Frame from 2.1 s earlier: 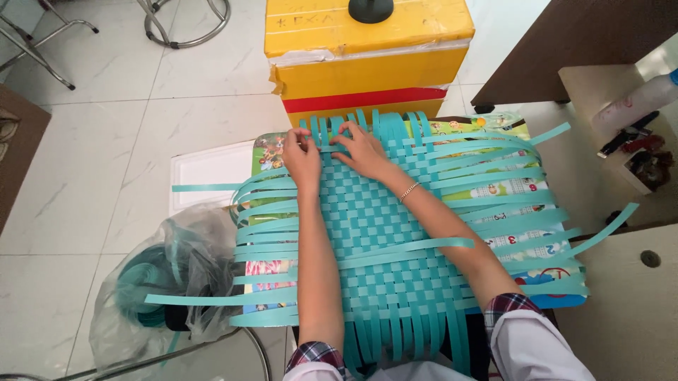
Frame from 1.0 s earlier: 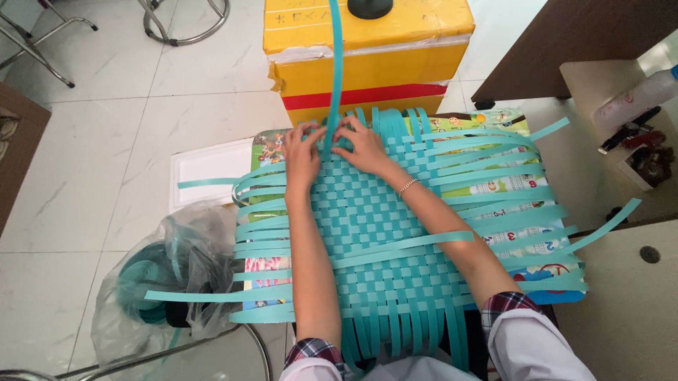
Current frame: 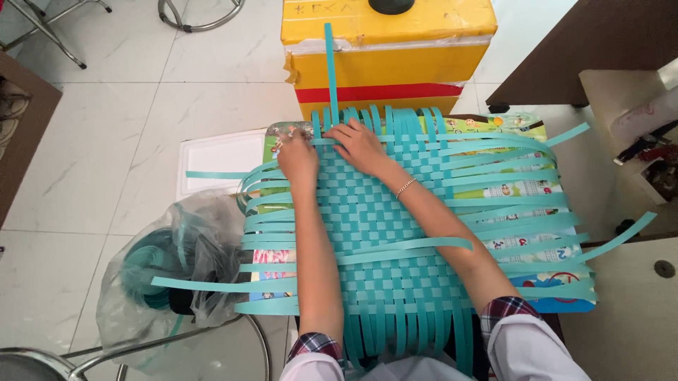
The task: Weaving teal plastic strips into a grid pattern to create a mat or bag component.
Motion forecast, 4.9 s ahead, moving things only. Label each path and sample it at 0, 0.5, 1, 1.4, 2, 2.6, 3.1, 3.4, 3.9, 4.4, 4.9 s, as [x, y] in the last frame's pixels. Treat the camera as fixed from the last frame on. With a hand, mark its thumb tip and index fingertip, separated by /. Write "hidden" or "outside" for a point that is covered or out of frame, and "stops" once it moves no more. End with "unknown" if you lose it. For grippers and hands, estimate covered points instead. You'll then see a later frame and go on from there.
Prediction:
teal weaving strip: [392, 139] [391, 138] [393, 137] [392, 138] [385, 145] [383, 143] [384, 143] [385, 144] [383, 145] stops
left hand: [303, 146]/[306, 138] [311, 140]/[315, 136] [312, 139]/[322, 136] [313, 136]/[323, 131] [324, 149]/[317, 138] [199, 152]/[186, 147] [162, 170]/[156, 170] [219, 168]/[213, 159] [342, 159]/[330, 145] [342, 159]/[332, 150] [344, 162]/[343, 154]
right hand: [333, 143]/[328, 138] [332, 137]/[335, 137] [335, 134]/[339, 135] [339, 134]/[335, 140] [362, 131]/[353, 126] [472, 143]/[469, 130] [478, 144]/[472, 128] [473, 145]/[468, 129] [395, 147]/[404, 141] stops

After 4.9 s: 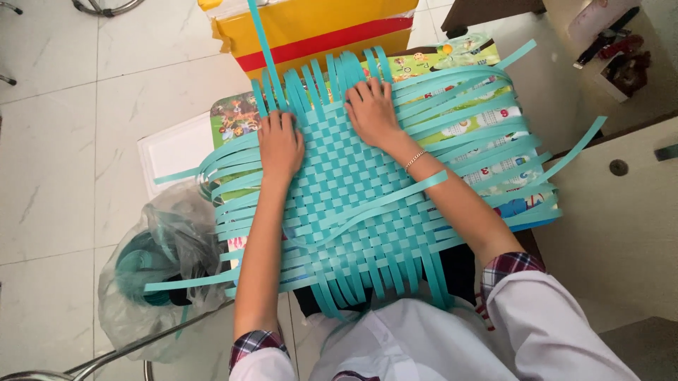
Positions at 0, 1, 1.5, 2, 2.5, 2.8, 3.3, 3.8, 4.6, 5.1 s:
teal weaving strip: [328, 109] [330, 104] [327, 105] [320, 110] [340, 95] [328, 97] [336, 100] [327, 101] [343, 88] [321, 88]
left hand: [297, 132]/[293, 124] [248, 135]/[249, 119] [269, 132]/[263, 124] [274, 130]/[273, 121] [306, 109]/[306, 69] [326, 88]/[323, 77] [324, 100]/[328, 100] [320, 105]/[311, 81] [331, 101]/[325, 89] [301, 103]/[317, 89]
right hand: [344, 102]/[351, 102] [407, 81]/[409, 75] [374, 87]/[370, 81] [319, 109]/[324, 105] [359, 70]/[353, 94] [349, 64]/[332, 86] [354, 69]/[364, 87] [328, 97]/[316, 88] [338, 69]/[340, 78] [332, 91]/[330, 94]

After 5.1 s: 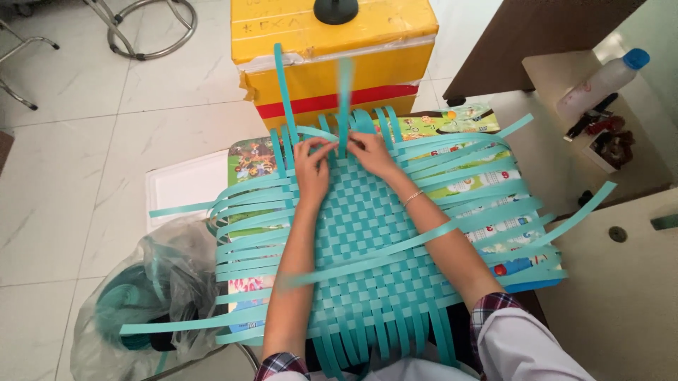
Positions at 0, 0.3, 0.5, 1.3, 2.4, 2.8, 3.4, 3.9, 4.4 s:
teal weaving strip: [339, 141] [342, 150] [342, 152] [338, 138] [344, 120] [338, 148] [332, 156] [332, 156] [326, 131]
left hand: [321, 153]/[337, 141] [324, 149]/[325, 142] [329, 154]/[327, 158] [313, 141]/[290, 133] [324, 143]/[302, 111] [316, 159]/[332, 142] [302, 164]/[294, 156] [277, 149]/[273, 161] [303, 161]/[297, 148]
right hand: [348, 144]/[346, 146] [341, 141]/[341, 148] [341, 144]/[344, 140] [332, 151]/[336, 150] [341, 141]/[341, 141] [330, 156]/[341, 153] [331, 148]/[323, 138] [306, 163]/[305, 159] [320, 149]/[317, 150]

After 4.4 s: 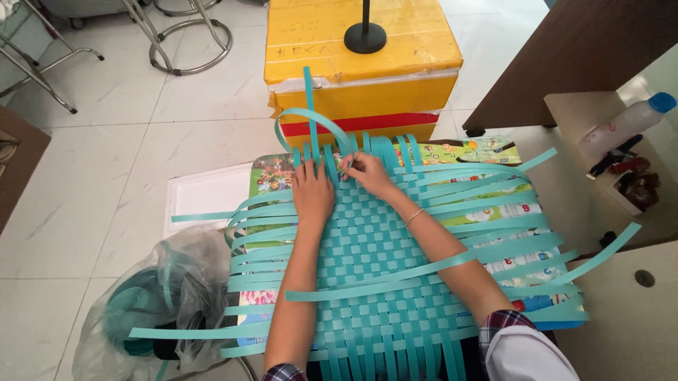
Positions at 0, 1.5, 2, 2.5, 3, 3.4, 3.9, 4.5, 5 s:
teal weaving strip: [352, 151] [354, 171] [357, 172] [364, 172] [368, 172] [370, 171] [368, 171] [364, 175] [364, 175]
left hand: [327, 179]/[322, 166] [298, 172]/[303, 168] [329, 177]/[346, 174] [310, 178]/[302, 160] [308, 189]/[312, 178] [312, 195]/[324, 193] [290, 184]/[287, 172] [321, 184]/[313, 180] [309, 181]/[314, 184]
right hand: [345, 168]/[342, 169] [342, 169]/[333, 164] [329, 174]/[330, 171] [327, 169]/[330, 169] [329, 170]/[329, 167] [328, 174]/[325, 167] [330, 181]/[319, 178] [394, 173]/[399, 167] [394, 171]/[401, 170]

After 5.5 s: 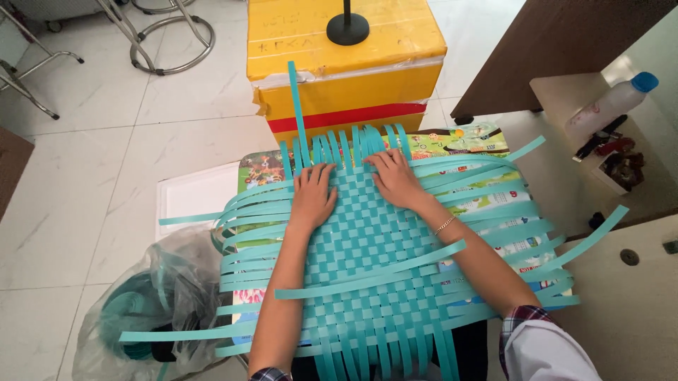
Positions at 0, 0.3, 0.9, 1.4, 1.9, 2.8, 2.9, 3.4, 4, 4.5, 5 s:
left hand: [332, 188]/[334, 168] [333, 187]/[333, 168] [300, 183]/[306, 172] [292, 180]/[302, 174] [277, 179]/[280, 169] [291, 181]/[294, 169] [293, 181]/[297, 164] [306, 181]/[311, 166] [287, 186]/[289, 176] [286, 189]/[290, 174] [290, 190]/[299, 174]
right hand: [373, 173]/[366, 162] [374, 174]/[364, 161] [372, 173]/[369, 166] [371, 172]/[368, 167] [374, 169]/[377, 158] [381, 165]/[387, 148] [381, 165]/[388, 149] [381, 167]/[385, 150] [347, 183]/[335, 172] [316, 188]/[301, 183] [311, 194]/[298, 187]

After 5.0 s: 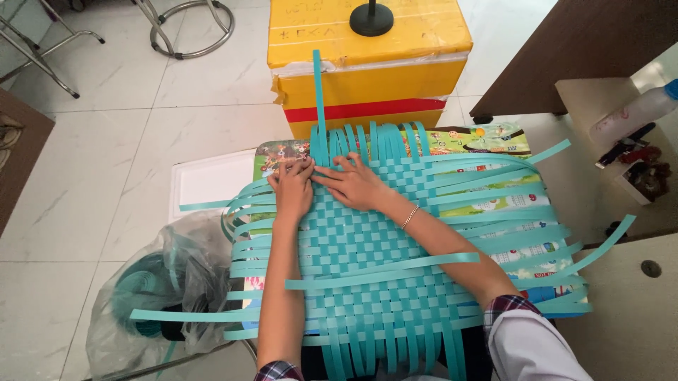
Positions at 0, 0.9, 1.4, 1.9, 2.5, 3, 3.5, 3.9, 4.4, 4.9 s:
bunch of spare teal strips: hidden hidden hidden hidden [388, 375] [387, 368] [383, 374] outside outside outside
left hand: [306, 181]/[316, 165] [331, 179]/[330, 167] [291, 178]/[285, 167] outside outside outside/[375, 366] [353, 368]/[348, 364] outside outside outside
right hand: [328, 186]/[315, 178] [410, 164]/[401, 148] [460, 169]/[452, 152] outside outside/[415, 377] [410, 376]/[403, 367] outside/[411, 372] outside/[411, 372] outside outside

